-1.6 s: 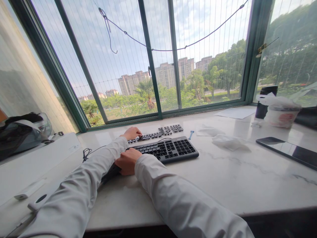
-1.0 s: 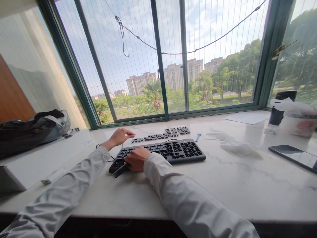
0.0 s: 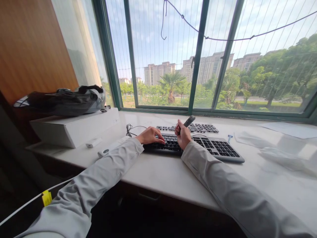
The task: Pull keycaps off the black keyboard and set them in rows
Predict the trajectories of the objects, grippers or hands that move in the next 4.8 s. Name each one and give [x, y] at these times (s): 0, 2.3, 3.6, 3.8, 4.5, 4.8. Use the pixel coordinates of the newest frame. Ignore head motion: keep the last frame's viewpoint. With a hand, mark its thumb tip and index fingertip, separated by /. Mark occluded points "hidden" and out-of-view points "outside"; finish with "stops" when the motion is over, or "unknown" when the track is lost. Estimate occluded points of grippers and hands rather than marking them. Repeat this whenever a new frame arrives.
dark handheld keycap prying tool: [188, 123] hidden [166, 135] [164, 135] [165, 134] [168, 131]
small black keycap: hidden [160, 138] [160, 130] [160, 130] [160, 129] [161, 128]
left hand: [166, 144]/[165, 141] [165, 144]/[162, 142] [160, 134]/[160, 131] [159, 133]/[160, 131] [159, 133]/[164, 128] [162, 131]/[163, 128]

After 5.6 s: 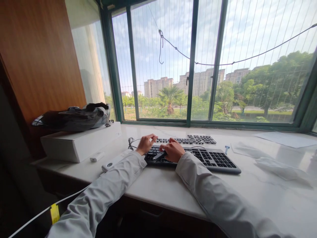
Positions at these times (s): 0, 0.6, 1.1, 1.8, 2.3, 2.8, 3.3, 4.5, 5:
dark handheld keycap prying tool: [159, 156] [192, 146] [186, 148] [184, 150] [184, 150] stops
small black keycap: [156, 138] [153, 140] [151, 139] [166, 132] [168, 137] [167, 139] [167, 139] [166, 140] hidden
left hand: [157, 137]/[157, 140] [156, 140]/[155, 140] [154, 139]/[153, 140] [168, 135]/[166, 133] [170, 138]/[169, 137] [170, 139]/[169, 138] [170, 138]/[168, 137] [169, 135]/[167, 135] [160, 144]/[157, 146]
right hand: [166, 155]/[161, 151] [197, 149]/[193, 145] [193, 148]/[191, 146] stops

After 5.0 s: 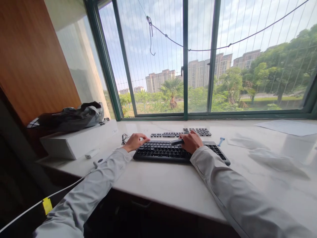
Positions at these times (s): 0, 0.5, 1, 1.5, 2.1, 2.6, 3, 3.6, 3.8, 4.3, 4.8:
dark handheld keycap prying tool: [177, 142] [178, 132] [166, 131] [163, 133] [161, 130] [158, 130] [150, 132] [147, 135] [162, 129] [154, 139] [153, 138]
small black keycap: hidden hidden hidden hidden [151, 148] [151, 148] [151, 147] [151, 145] [151, 144] [146, 137] [147, 138]
left hand: [150, 139]/[148, 141] [151, 151]/[152, 148] [151, 151]/[152, 148] [151, 150]/[152, 148] [151, 150]/[152, 148] [151, 151]/[151, 148] [150, 150]/[149, 150] unknown
right hand: [183, 142]/[181, 140] [175, 134]/[175, 134] [158, 128]/[157, 133] [156, 131]/[156, 136] [154, 132]/[155, 135] [150, 131]/[153, 139] [145, 134]/[149, 142] [142, 136]/[147, 144] [153, 129]/[154, 137] [153, 139]/[154, 138] [153, 139]/[153, 140]

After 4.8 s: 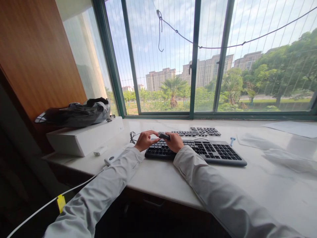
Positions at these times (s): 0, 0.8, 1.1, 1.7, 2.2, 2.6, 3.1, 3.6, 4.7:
dark handheld keycap prying tool: [164, 136] [164, 137] [165, 138] [195, 138] [195, 139] [192, 139] stops
small black keycap: [158, 136] [158, 137] [157, 135] [154, 136] [153, 134] [156, 129] [166, 126] [167, 131] [170, 132]
left hand: [160, 138]/[158, 136] [161, 142]/[158, 138] [158, 138]/[158, 135] [156, 139]/[156, 135] [156, 135]/[156, 134] [158, 129]/[157, 128] [169, 128]/[166, 126] [170, 131]/[167, 130] [173, 132]/[171, 131]
right hand: [164, 138]/[163, 138] [161, 139]/[164, 142] [170, 139]/[167, 136] [199, 139]/[197, 135] [201, 140]/[199, 137] [199, 140]/[197, 138] [200, 141]/[199, 139] stops

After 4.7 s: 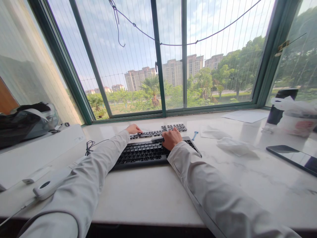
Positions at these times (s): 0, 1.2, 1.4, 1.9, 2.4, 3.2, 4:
dark handheld keycap prying tool: [158, 141] [158, 141] [158, 141] [159, 136] [163, 125] [155, 126] [133, 132]
left hand: [143, 133]/[141, 132] [137, 129]/[135, 129] [131, 132]/[130, 132] [117, 146]/[118, 148] [116, 150]/[116, 151] [114, 151]/[119, 154] [115, 151]/[121, 152]
right hand: [164, 141]/[165, 139] [166, 141]/[165, 139] [166, 141]/[165, 139] [164, 137]/[163, 133] [154, 128]/[154, 134] [144, 129]/[153, 136] [122, 133]/[129, 139]

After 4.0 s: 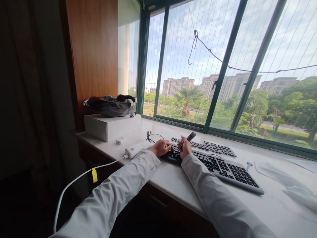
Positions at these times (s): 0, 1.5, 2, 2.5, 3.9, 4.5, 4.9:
dark handheld keycap prying tool: [190, 138] [185, 137] hidden hidden [197, 138] [186, 135] [181, 136]
small black keycap: hidden hidden hidden [167, 148] [172, 150] [169, 140] [168, 140]
left hand: [171, 146]/[174, 150] [173, 149]/[173, 149] [173, 152]/[171, 150] [172, 151]/[171, 150] [175, 152]/[172, 151] [171, 140]/[170, 140] [171, 141]/[170, 136]

